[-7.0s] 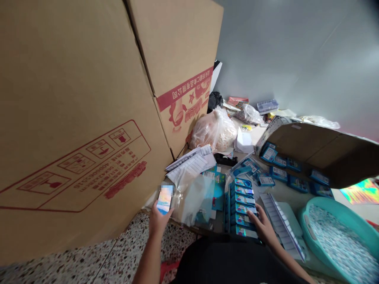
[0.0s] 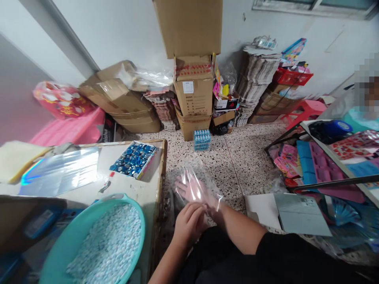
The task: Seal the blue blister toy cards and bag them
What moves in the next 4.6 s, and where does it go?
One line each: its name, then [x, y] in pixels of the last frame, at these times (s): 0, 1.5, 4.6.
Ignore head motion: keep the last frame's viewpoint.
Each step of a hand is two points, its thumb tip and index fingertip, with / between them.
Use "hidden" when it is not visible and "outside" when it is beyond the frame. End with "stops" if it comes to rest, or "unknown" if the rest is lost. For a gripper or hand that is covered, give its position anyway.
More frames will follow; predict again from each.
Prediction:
clear plastic bag: [195, 185] hidden outside

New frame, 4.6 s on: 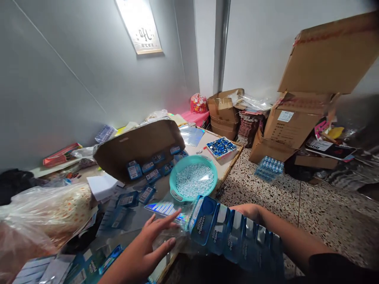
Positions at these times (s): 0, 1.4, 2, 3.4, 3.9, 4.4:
clear plastic bag: [192, 225] [181, 182] [195, 172] [92, 272] [96, 278] [94, 274]
stack of blue blister cards: [234, 235] [234, 231] [216, 225] outside outside outside
left hand: [174, 238]/[180, 215] [199, 201]/[205, 198] [196, 192]/[179, 187] outside outside outside
right hand: [236, 214]/[220, 223] [237, 208]/[220, 213] [240, 228]/[226, 190] [113, 270]/[111, 257] [122, 267]/[111, 261] [125, 278]/[111, 269]

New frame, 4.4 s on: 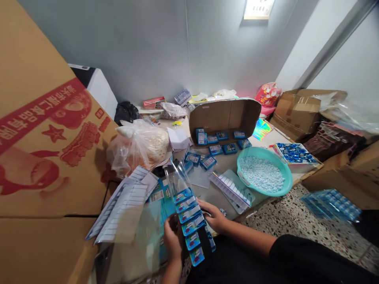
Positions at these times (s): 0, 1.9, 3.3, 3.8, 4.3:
clear plastic bag: [184, 199] [187, 202] [231, 179] outside outside
stack of blue blister cards: [192, 224] [189, 207] [233, 184] outside outside
left hand: [181, 218]/[175, 216] [193, 236]/[183, 228] unknown
right hand: [202, 215]/[196, 203] [209, 232]/[201, 210] [248, 194]/[235, 173] outside outside

